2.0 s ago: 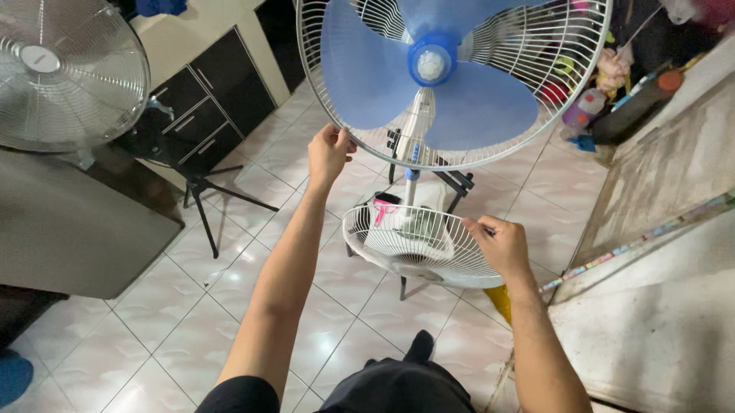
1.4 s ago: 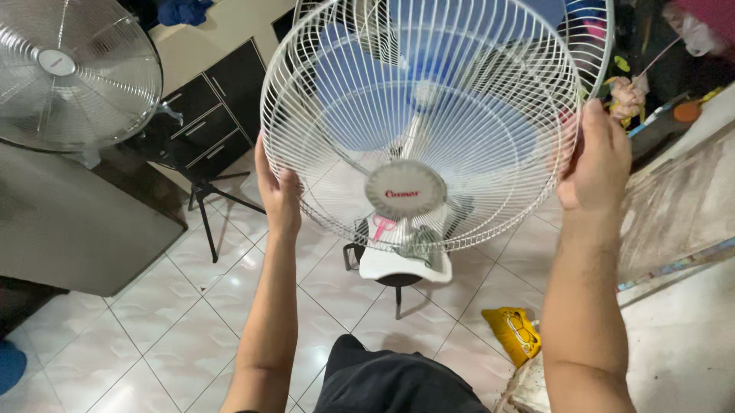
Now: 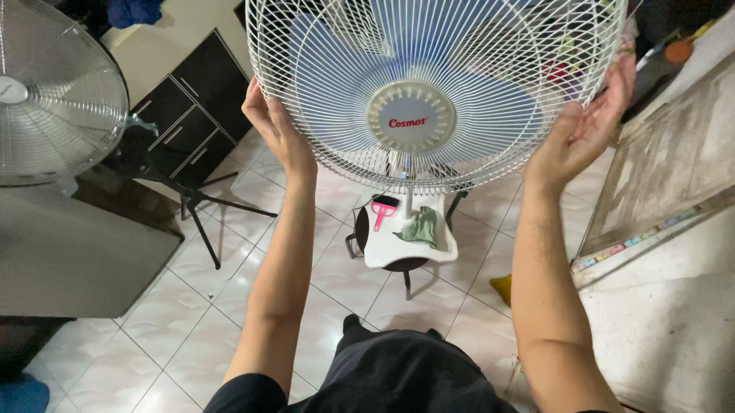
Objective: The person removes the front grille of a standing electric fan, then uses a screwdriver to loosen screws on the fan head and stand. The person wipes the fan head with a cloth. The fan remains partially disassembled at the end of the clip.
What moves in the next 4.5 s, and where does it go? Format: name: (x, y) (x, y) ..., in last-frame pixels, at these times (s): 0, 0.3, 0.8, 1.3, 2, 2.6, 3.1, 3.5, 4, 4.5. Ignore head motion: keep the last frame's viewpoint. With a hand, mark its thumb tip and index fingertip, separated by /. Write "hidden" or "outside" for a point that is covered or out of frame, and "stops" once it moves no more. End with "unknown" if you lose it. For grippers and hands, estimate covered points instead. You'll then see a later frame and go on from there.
white wire front fan grille: (430, 71) (431, 73) (422, 77) (427, 79) (436, 60) (436, 75) (457, 57) (455, 58) (446, 66) (443, 84)
left hand: (272, 98)/(265, 81) (268, 97)/(264, 82) (263, 106)/(260, 87) (271, 102)/(267, 85) (285, 87)/(294, 73) (279, 98)/(307, 82) (289, 48)/(315, 40) outside/(318, 6) outside (249, 3)/outside
right hand: (579, 102)/(617, 65) (583, 101)/(625, 62) (579, 111)/(624, 68) (572, 112)/(612, 70) (580, 99)/(598, 62) (579, 123)/(575, 93) (601, 114)/(603, 85) (595, 117)/(593, 86) (590, 108)/(598, 89) (609, 133)/(643, 84)

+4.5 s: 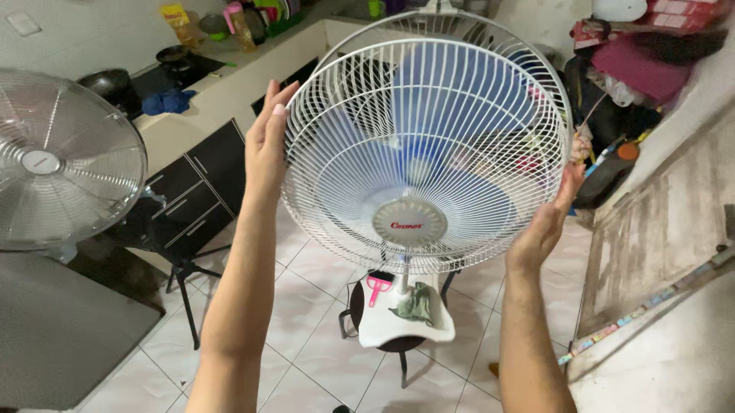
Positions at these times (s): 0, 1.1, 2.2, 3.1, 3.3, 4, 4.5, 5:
white wire front fan grille: (421, 166) (473, 303) (425, 318) (421, 323) (428, 318) (422, 314) (422, 322) (435, 306)
left hand: (278, 109)/(292, 91) (375, 245)/(380, 248) (362, 242)/(366, 244) (386, 243)/(388, 241) (386, 245)/(386, 245) (306, 187)/(299, 176) (308, 194)/(314, 199) (300, 181)/(301, 175)
right hand: (551, 204)/(572, 169) (462, 249)/(468, 253) (455, 248)/(458, 250) (445, 254)/(444, 254) (465, 243)/(465, 243) (457, 252)/(461, 263) (454, 260)/(457, 271) (469, 240)/(476, 236)

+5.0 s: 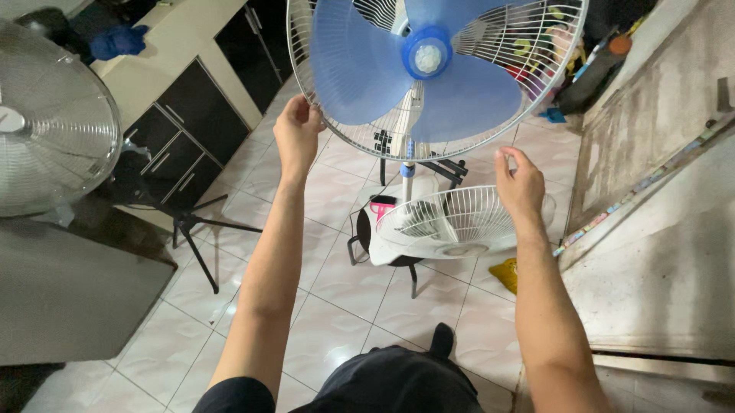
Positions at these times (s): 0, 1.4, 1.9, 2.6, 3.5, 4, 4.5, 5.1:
white wire front fan grille: (462, 224) (469, 205) (472, 214) (466, 213) (529, 180) (523, 183) (525, 201) (444, 164)
left hand: (315, 102)/(315, 95) (377, 151)/(379, 153) (392, 160)/(396, 163) (413, 166)/(418, 174) (321, 35)/(313, 41) unknown
right hand: (497, 155)/(502, 150) (519, 131)/(522, 131) (513, 142)/(517, 132) (512, 138)/(510, 138) (583, 81)/(583, 98) (581, 93)/(578, 102) (532, 154)/(546, 160) (571, 121)/(553, 134)

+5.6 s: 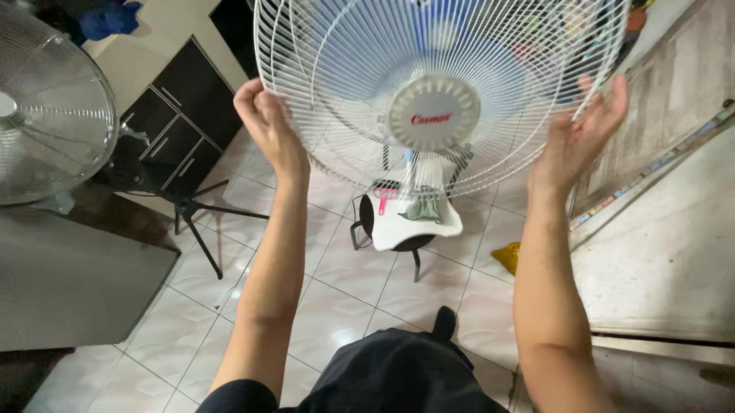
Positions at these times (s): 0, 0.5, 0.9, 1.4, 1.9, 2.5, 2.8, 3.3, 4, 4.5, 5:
white wire front fan grille: (436, 78) (455, 49) (436, 53) (435, 43) (435, 43) (449, 30) (447, 32) (444, 30) (446, 33) (453, 37) (443, 47)
left hand: (268, 91)/(261, 79) (308, 84)/(265, 52) (294, 89)/(260, 60) (288, 94)/(265, 66) (284, 95)/(300, 78) outside outside outside outside (298, 108)/(305, 90) (330, 133)/(332, 126)
right hand: (561, 112)/(616, 75) (618, 62)/(639, 29) (589, 72)/(611, 49) (580, 72)/(606, 50) (572, 87)/(598, 53) (580, 76)/(590, 50) (582, 78)/(584, 53) (574, 80)/(580, 58) (576, 79)/(579, 57) (586, 78)/(598, 64) (576, 110)/(565, 96)

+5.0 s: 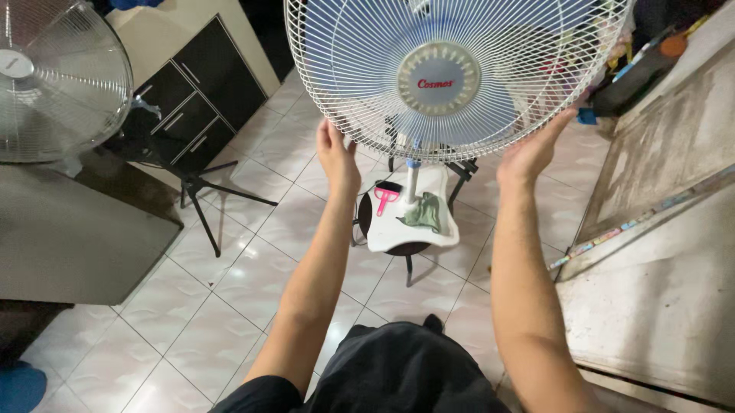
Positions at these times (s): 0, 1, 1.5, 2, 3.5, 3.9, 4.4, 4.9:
white wire front fan grille: (448, 48) (449, 39) (433, 34) (451, 39) (445, 40) (443, 43) (447, 48) (440, 43)
left hand: (333, 124)/(337, 117) (308, 97)/(298, 76) (300, 75)/(307, 59) (312, 72)/(303, 55) (359, 111)/(308, 95) (334, 111)/(308, 99) (337, 113)/(311, 102) (311, 70)/(290, 50)
right hand: (572, 119)/(565, 105) (609, 87)/(620, 53) (568, 71)/(610, 42) (585, 85)/(615, 66) (499, 107)/(579, 70) (590, 66)/(630, 14) (591, 74)/(611, 52) (586, 45)/(613, 24)

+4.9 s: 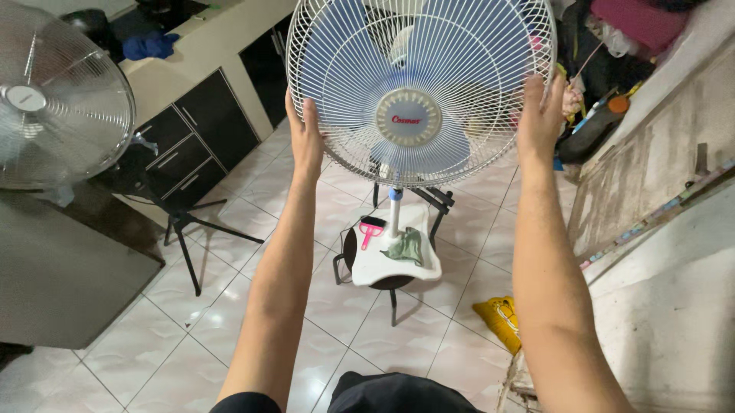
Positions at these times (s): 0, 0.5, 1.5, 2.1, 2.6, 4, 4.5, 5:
white wire front fan grille: (416, 78) (410, 78) (410, 61) (404, 62) (402, 58) (392, 104) hidden hidden
left hand: (305, 100)/(287, 85) (303, 101)/(291, 95) (313, 34)/(290, 14) outside (297, 44)/(277, 14) (288, 280)/(243, 264) outside outside
right hand: (535, 79)/(557, 63) (555, 91)/(548, 75) (540, 55)/(544, 52) (457, 33)/outside (510, 50)/(552, 19) (390, 229)/(393, 204) outside outside

